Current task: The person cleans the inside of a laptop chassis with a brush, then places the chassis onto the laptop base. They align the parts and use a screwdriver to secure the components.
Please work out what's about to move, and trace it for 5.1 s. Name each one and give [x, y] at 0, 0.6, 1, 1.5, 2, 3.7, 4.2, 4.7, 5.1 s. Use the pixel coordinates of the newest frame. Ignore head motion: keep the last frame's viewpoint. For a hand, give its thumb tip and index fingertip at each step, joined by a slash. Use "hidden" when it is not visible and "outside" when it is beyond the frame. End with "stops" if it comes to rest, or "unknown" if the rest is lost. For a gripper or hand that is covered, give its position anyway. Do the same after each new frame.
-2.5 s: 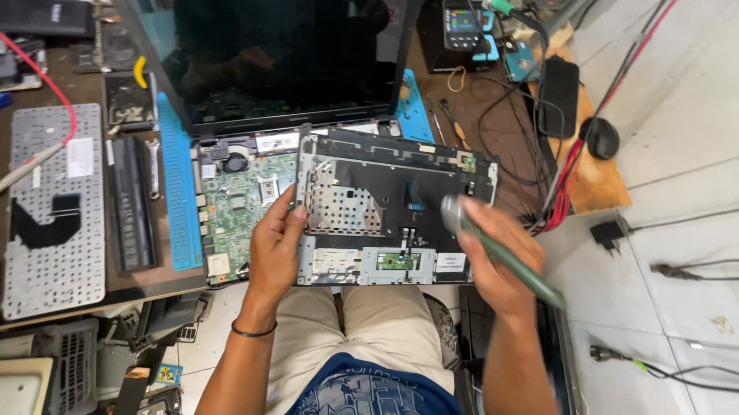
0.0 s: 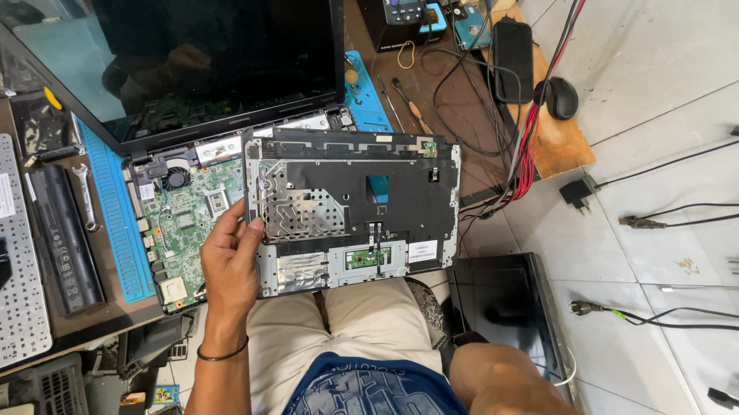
green-handled paint brush: hidden hidden [523, 178] [549, 133] [470, 117] [448, 114] stops
laptop palmrest top case: [352, 211] [353, 213] [353, 215] [353, 215] [355, 208] [356, 206] [379, 194] [500, 101] [203, 204]
left hand: [256, 232]/[252, 206] [255, 236]/[249, 211] [261, 232]/[250, 209] [260, 231]/[251, 208] [261, 231]/[252, 206] [259, 230]/[254, 204] [245, 223]/[237, 196] [289, 259]/[293, 236] [317, 269]/[310, 274]

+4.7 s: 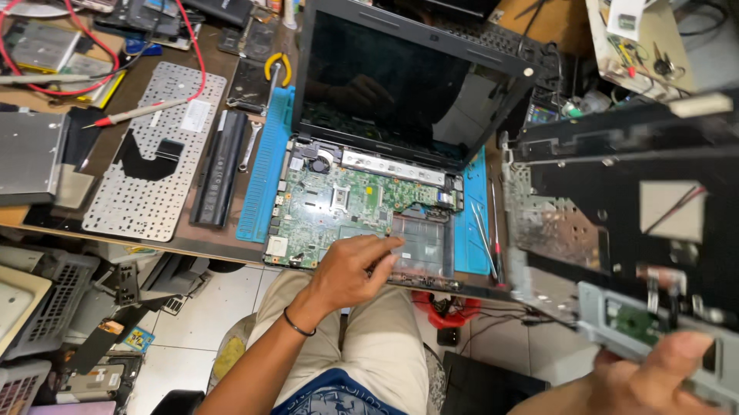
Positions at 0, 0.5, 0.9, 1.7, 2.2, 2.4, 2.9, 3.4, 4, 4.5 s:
laptop palmrest top case: [641, 225] [411, 191] [388, 204] [380, 206] [383, 201] [381, 201] [376, 201] [380, 206] [372, 207] [372, 207]
left hand: [393, 263]/[402, 248] [404, 284]/[391, 285] [391, 284]/[378, 287] [388, 284]/[378, 296] [385, 284]/[376, 295] [396, 286]/[384, 294] [401, 301]/[409, 303] [396, 303]/[412, 306] [395, 308]/[416, 303] [390, 309]/[408, 305]
right hand: [694, 326]/[713, 332] [447, 255]/[415, 214] [371, 243]/[355, 214] [364, 243]/[347, 215] [367, 244]/[351, 213] [366, 245]/[349, 212] [342, 272]/[341, 215] [371, 294]/[367, 221] [476, 262]/[463, 266] [434, 288]/[469, 258]

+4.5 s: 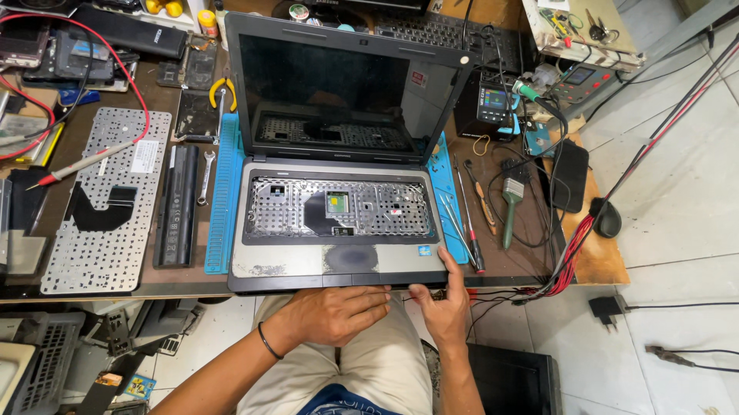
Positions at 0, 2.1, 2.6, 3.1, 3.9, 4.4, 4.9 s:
left hand: [370, 324]/[388, 316] [262, 173]/[250, 162] [261, 174]/[248, 164] [284, 162]/[247, 166] [267, 167]/[246, 176] [260, 168]/[245, 175] [261, 157]/[244, 164]

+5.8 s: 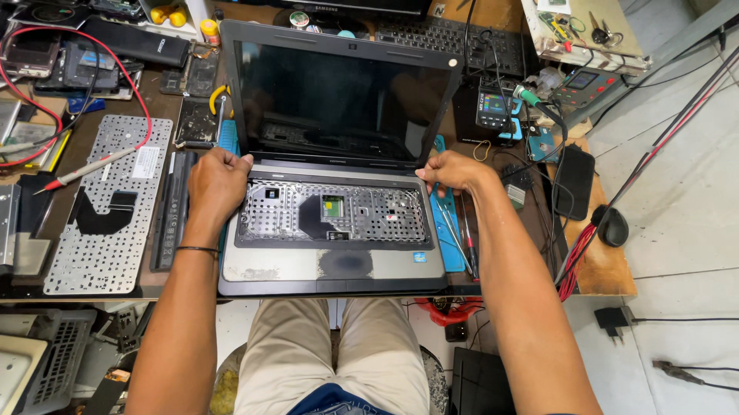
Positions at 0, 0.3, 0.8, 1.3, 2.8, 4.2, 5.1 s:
left hand: [249, 164]/[241, 176] [247, 164]/[240, 176] [248, 166]/[235, 170] [251, 168]/[241, 172] [246, 166]/[237, 169] [236, 181]/[230, 164] [300, 307]/[307, 291]
right hand: [424, 180]/[429, 188] [423, 181]/[428, 189] [415, 185]/[424, 189] [415, 185]/[424, 188] [432, 288]/[432, 270] [431, 294]/[429, 275] [377, 303]/[363, 290]

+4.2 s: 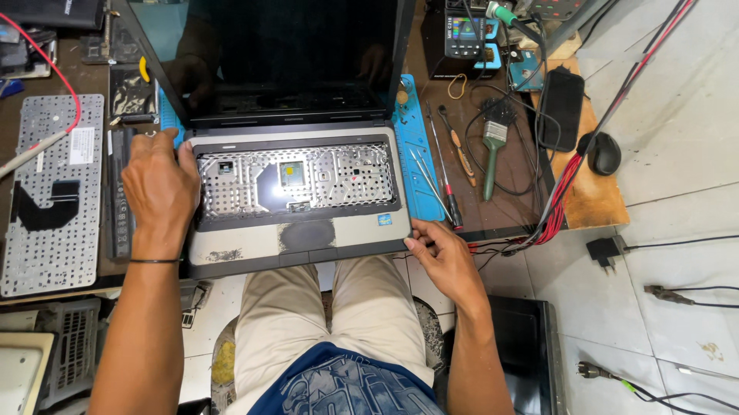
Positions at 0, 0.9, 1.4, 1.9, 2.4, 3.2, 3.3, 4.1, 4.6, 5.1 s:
left hand: [185, 153]/[176, 135] [269, 278]/[274, 261] [268, 281]/[275, 264] [247, 279]/[247, 262] [224, 275]/[239, 265] [242, 275]/[250, 258] [242, 277]/[249, 259] [308, 179]/[294, 147] [304, 179]/[294, 148] [318, 171]/[305, 144]
right hand: [410, 247]/[409, 228] [351, 264]/[335, 252] [350, 266]/[335, 255] [393, 260]/[390, 241] [396, 255]/[391, 242] [396, 257]/[376, 250] [396, 257]/[376, 250] [320, 177]/[336, 141] [323, 168]/[333, 140] [346, 159]/[353, 139]

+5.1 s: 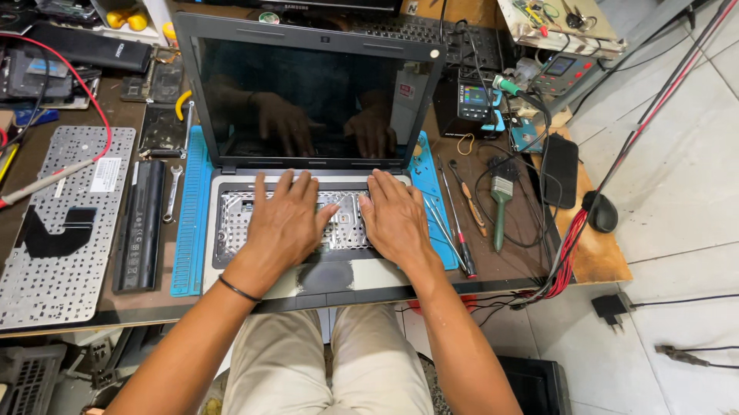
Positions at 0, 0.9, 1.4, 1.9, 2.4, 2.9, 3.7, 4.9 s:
laptop palmrest top case: [316, 236] [315, 235] [313, 239] [312, 238] [310, 236] [318, 234] [303, 245] [311, 241]
metal tweezers: [446, 234] [446, 234] [446, 234] [446, 234] [439, 220] [462, 243] hidden [451, 233]
left hand: [336, 214]/[323, 189] [355, 200]/[359, 185] [356, 199]/[358, 185] [352, 196]/[355, 182] [351, 188]/[339, 179] [352, 180]/[340, 176] [356, 179]/[340, 179] [361, 189]/[349, 186]
right hand: [363, 205]/[369, 187] [409, 181]/[410, 180] [403, 184]/[406, 186] [405, 183]/[405, 186] [436, 238]/[439, 226] [441, 205]/[436, 197] [402, 194]/[403, 193] [406, 180]/[406, 191]

